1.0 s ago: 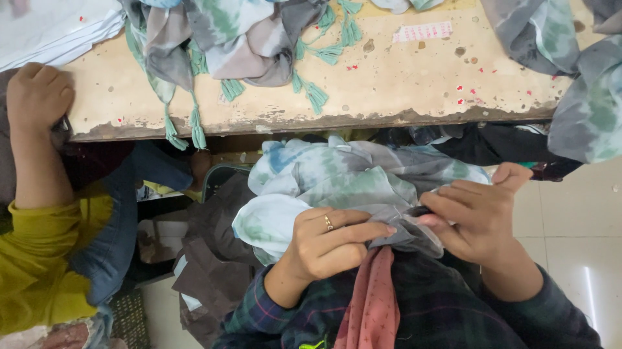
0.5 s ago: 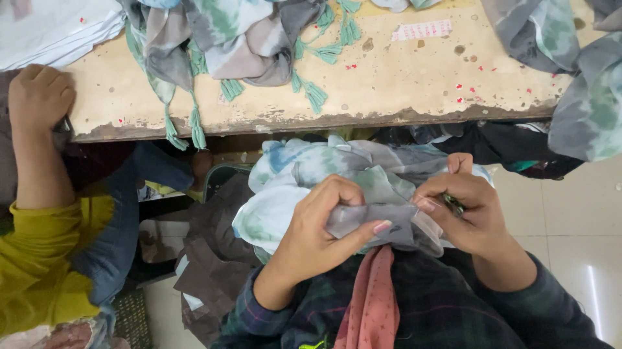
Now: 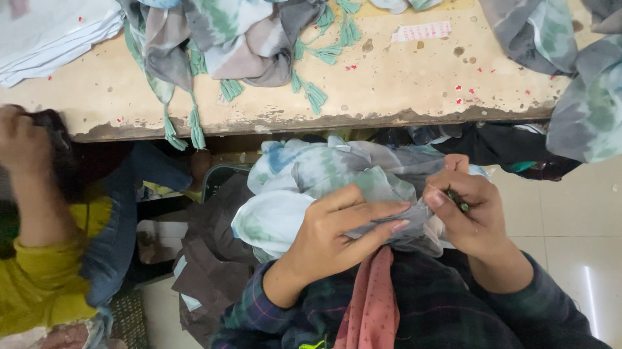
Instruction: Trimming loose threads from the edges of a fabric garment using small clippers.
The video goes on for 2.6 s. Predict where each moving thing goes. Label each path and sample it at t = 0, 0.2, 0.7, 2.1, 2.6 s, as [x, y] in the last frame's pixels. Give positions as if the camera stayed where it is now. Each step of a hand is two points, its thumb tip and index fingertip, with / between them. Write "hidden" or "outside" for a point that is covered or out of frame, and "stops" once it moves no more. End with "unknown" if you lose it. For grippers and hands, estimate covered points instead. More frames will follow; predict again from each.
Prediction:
small thread clippers: [459, 202] [457, 193] [464, 192] [406, 216] [481, 176]
left hand: [399, 220]/[406, 204] [400, 222]/[402, 204] [400, 226]/[400, 213] [394, 224]/[389, 220] [321, 219]/[356, 193]
right hand: [431, 187]/[433, 212] [431, 188]/[430, 211] [435, 186]/[431, 213] [414, 215]/[424, 202] [468, 179]/[460, 165]

